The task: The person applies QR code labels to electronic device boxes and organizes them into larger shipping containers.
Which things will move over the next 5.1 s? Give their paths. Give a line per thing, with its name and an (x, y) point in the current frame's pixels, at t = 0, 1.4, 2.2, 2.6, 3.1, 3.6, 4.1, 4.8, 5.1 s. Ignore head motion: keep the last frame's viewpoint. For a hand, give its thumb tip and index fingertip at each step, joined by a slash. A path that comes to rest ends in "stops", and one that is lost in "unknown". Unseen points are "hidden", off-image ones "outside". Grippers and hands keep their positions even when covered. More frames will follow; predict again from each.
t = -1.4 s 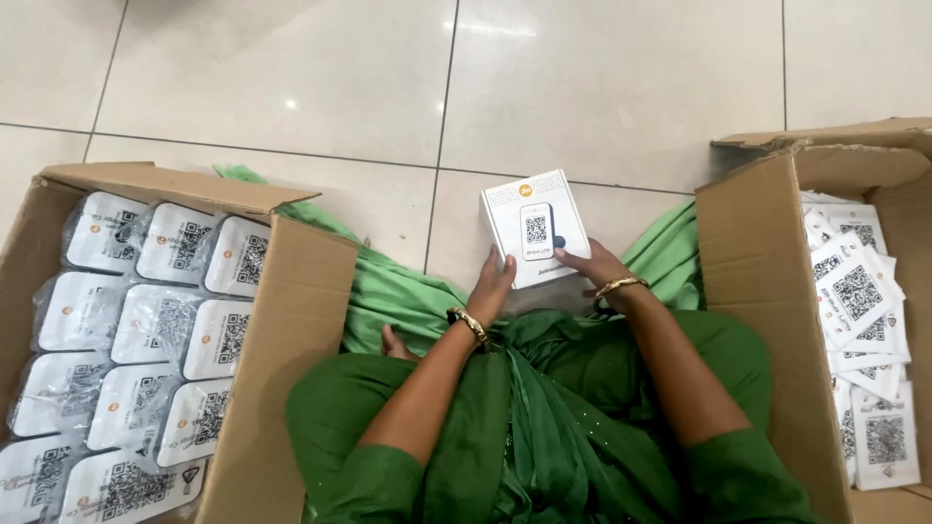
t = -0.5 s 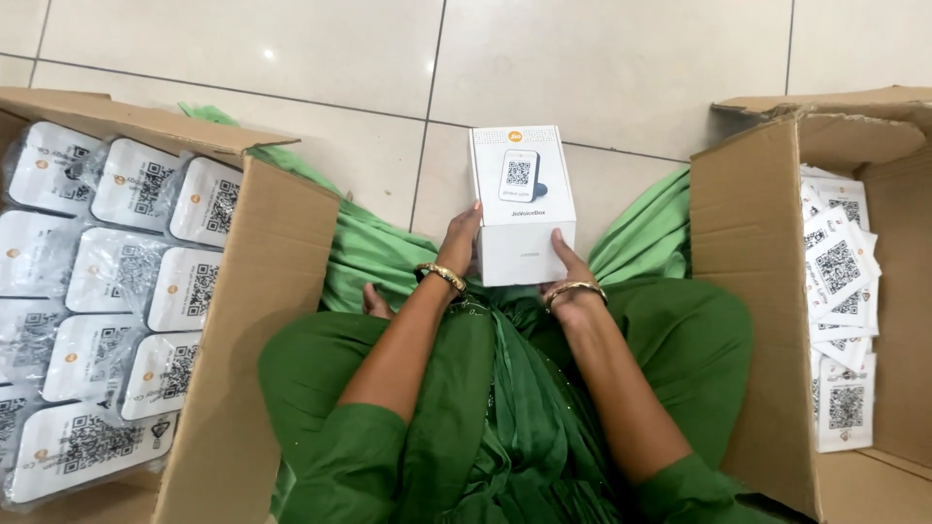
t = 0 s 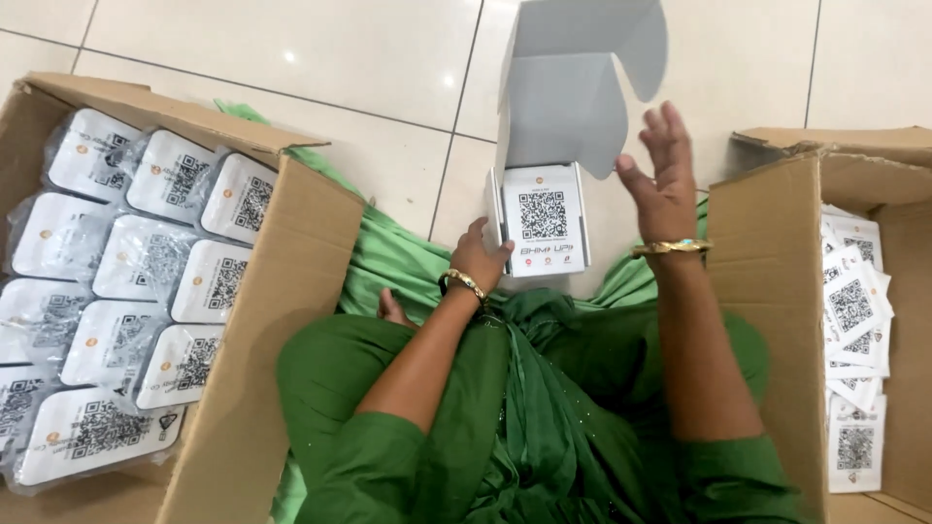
white product box: (542, 218) (546, 222) (538, 205) (451, 245) (451, 245) (451, 245) (451, 245) (543, 200) (554, 230)
plastic-wrapped QR device: hidden (550, 225) (544, 211) (366, 294) (124, 466) (176, 446) (148, 476) hidden hidden
left hand: (511, 245)/(482, 217) (530, 284)/(491, 217) (538, 271)/(485, 196) (380, 307)/(346, 246) (107, 471)/(62, 470) (179, 454)/(118, 447) (75, 455)/outside (115, 328)/(70, 304) (466, 140)/(417, 145)
right hand: (621, 163)/(660, 117) (542, 194)/(569, 170) (542, 176)/(572, 152) (403, 266)/(389, 176) (430, 276)/(421, 247) (471, 287)/(468, 258) (550, 259)/(556, 233) (539, 255)/(562, 207) (543, 286)/(542, 283)

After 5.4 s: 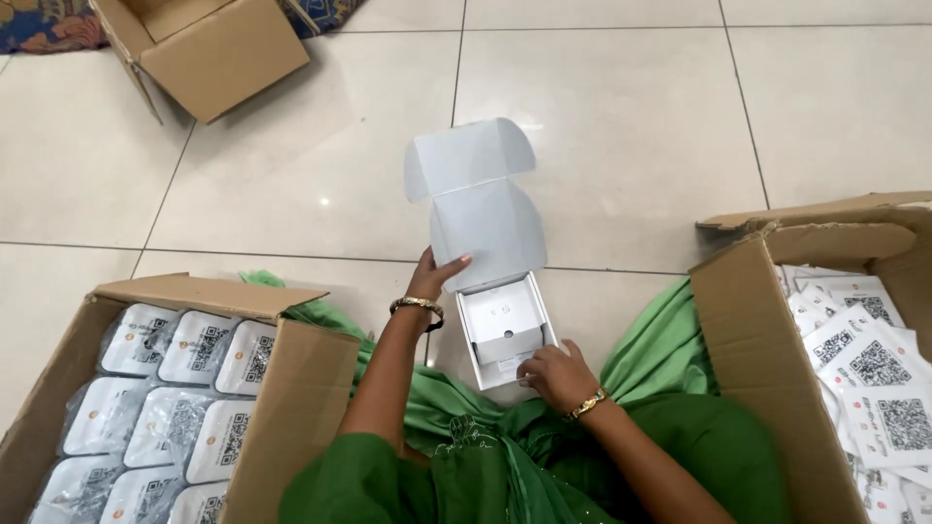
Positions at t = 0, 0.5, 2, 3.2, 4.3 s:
white product box: (505, 323) (500, 306) (491, 318) (482, 309) (499, 311)
left hand: (459, 253)/(432, 245) (472, 342)/(438, 282) (478, 379)/(470, 368) (475, 383)/(448, 295) (491, 332)/(453, 303)
right hand: (525, 384)/(524, 380) (549, 288)/(591, 235) (523, 364)/(533, 335) (517, 384)/(520, 293) (523, 323)/(541, 313)

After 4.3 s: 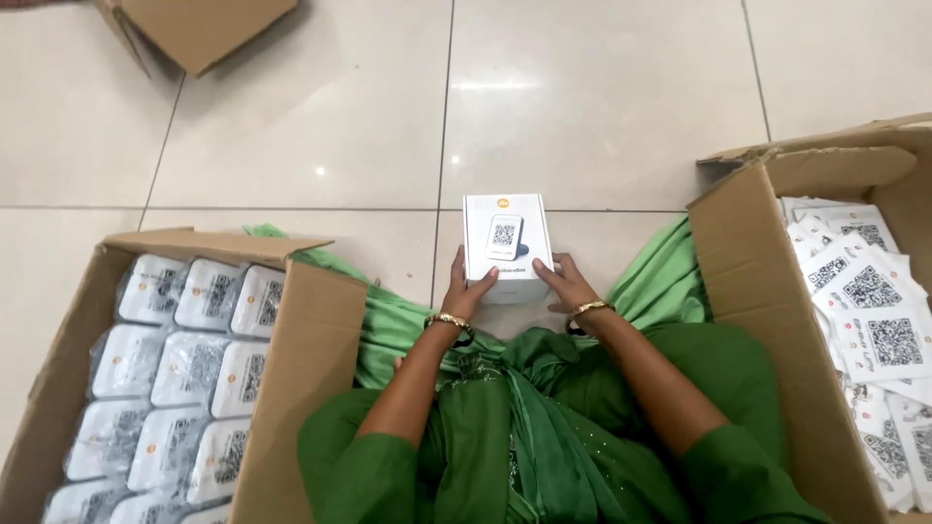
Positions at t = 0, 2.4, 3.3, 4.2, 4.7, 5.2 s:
light green cloth sheet: (400, 332) (400, 332) (400, 332) (501, 337) (474, 288) (486, 283)
left hand: (497, 275)/(458, 250) (537, 382)/(540, 339) (542, 385)/(525, 353) (474, 313)/(471, 310) (497, 339)/(487, 299) (489, 332)/(486, 306)

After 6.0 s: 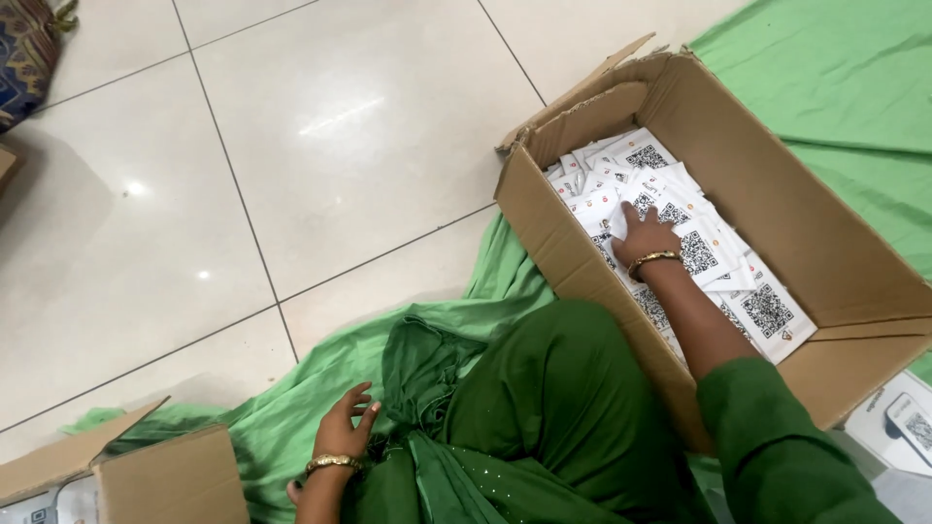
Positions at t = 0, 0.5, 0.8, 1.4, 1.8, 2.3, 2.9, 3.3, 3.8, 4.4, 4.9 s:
cardboard carton of devices: (116, 480) (116, 480) (116, 480) (116, 480) (116, 480) (116, 480) (116, 480) outside outside outside outside
cardboard carton of QR labels: (699, 240) (699, 240) (699, 240) (685, 239) (673, 230) (677, 223) (670, 220) (635, 215) (608, 218) (587, 220) (637, 211)
left hand: (378, 406)/(368, 383) (379, 406)/(368, 382) (378, 405)/(367, 382) (381, 403)/(370, 380) (381, 405)/(371, 382) (383, 418)/(370, 382) (383, 418)/(367, 387) (172, 521)/outside (173, 504)/(134, 523) (164, 476)/(118, 489) outside
right hand: (612, 241)/(626, 201) (713, 220)/(742, 178) (676, 240)/(693, 218) (549, 221)/(562, 199) (531, 206)/(543, 183) (525, 202)/(535, 177) (538, 223)/(558, 204) (552, 216)/(576, 200) (557, 223)/(580, 206) (556, 226)/(584, 208) (569, 218)/(593, 199)

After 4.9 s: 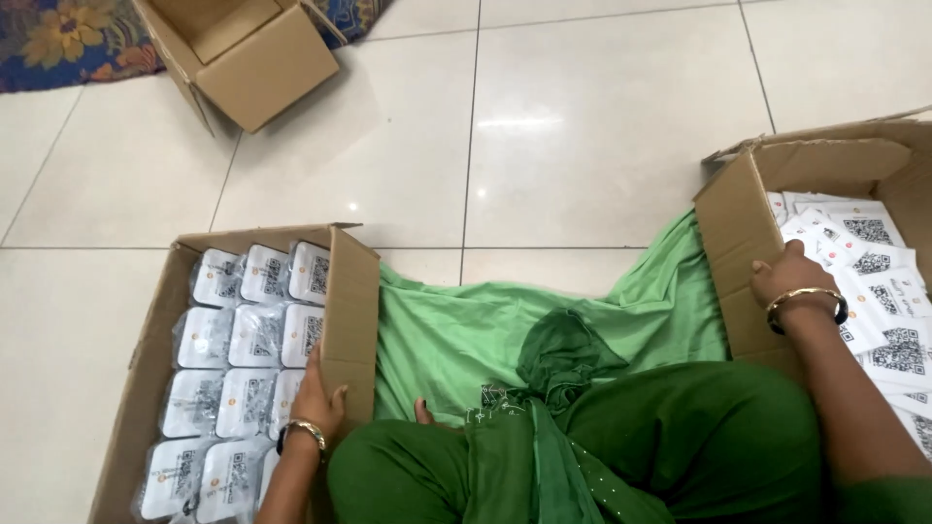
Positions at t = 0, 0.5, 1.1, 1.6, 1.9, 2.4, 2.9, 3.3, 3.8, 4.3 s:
white product box: hidden hidden (489, 40) (489, 40) (437, 126) (463, 174) (503, 224) (496, 251) stops
cardboard carton of devices: (248, 378) (243, 386) (237, 370) (241, 341) stops
cardboard carton of QR labels: (837, 291) (835, 298) (788, 304) stops
left hand: (341, 389)/(310, 343) (346, 388)/(317, 352) (324, 391)/(299, 362) (425, 258)/(410, 239) (464, 252)/(458, 240) (452, 257)/(443, 245) (465, 262)/(453, 243) (487, 283)/(448, 282) (508, 297)/(481, 304) (480, 268)/(452, 233)
right hand: (757, 265)/(792, 258) (752, 274)/(789, 265) (668, 293)/(697, 248) (478, 230)/(484, 194) (458, 179)/(469, 128) (543, 213)/(514, 194) (527, 245)/(523, 197) (523, 290)/(552, 267) (525, 300)/(546, 299) (555, 262)/(566, 241)

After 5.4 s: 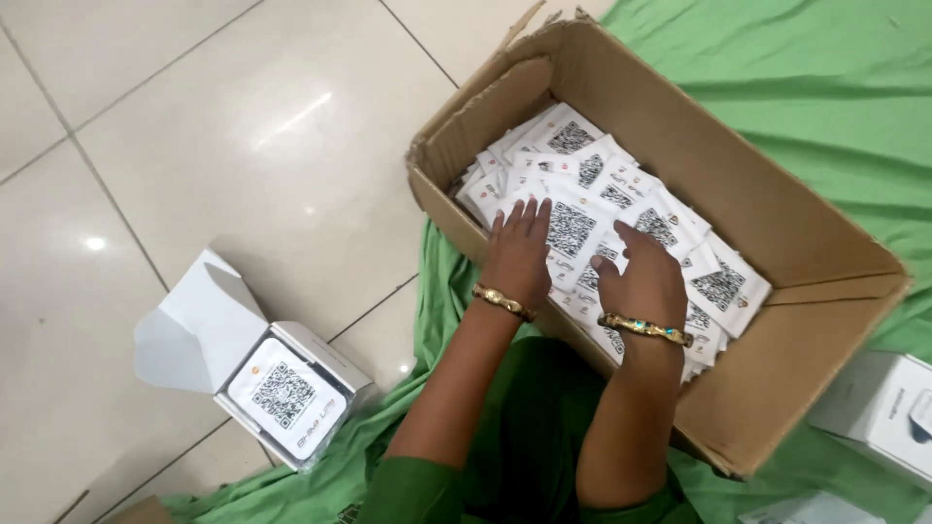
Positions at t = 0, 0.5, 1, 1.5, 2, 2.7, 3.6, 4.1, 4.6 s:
white product box: (291, 396) (272, 382) (266, 398) outside outside outside outside outside (109, 468)
plastic-wrapped QR device: (287, 397) (287, 397) (300, 379) (145, 491) outside outside outside outside outside
left hand: (533, 253)/(538, 202) (328, 418)/(269, 400) (349, 415)/(273, 395) (198, 460)/(102, 434) outside outside outside outside (184, 360)/(149, 371)
right hand: (592, 260)/(618, 224) (326, 358)/(319, 324) (285, 356)/(309, 308) (163, 408)/(154, 370) outside (150, 499)/(143, 473) (251, 458)/(243, 437) (296, 423)/(291, 401) (340, 353)/(340, 309)

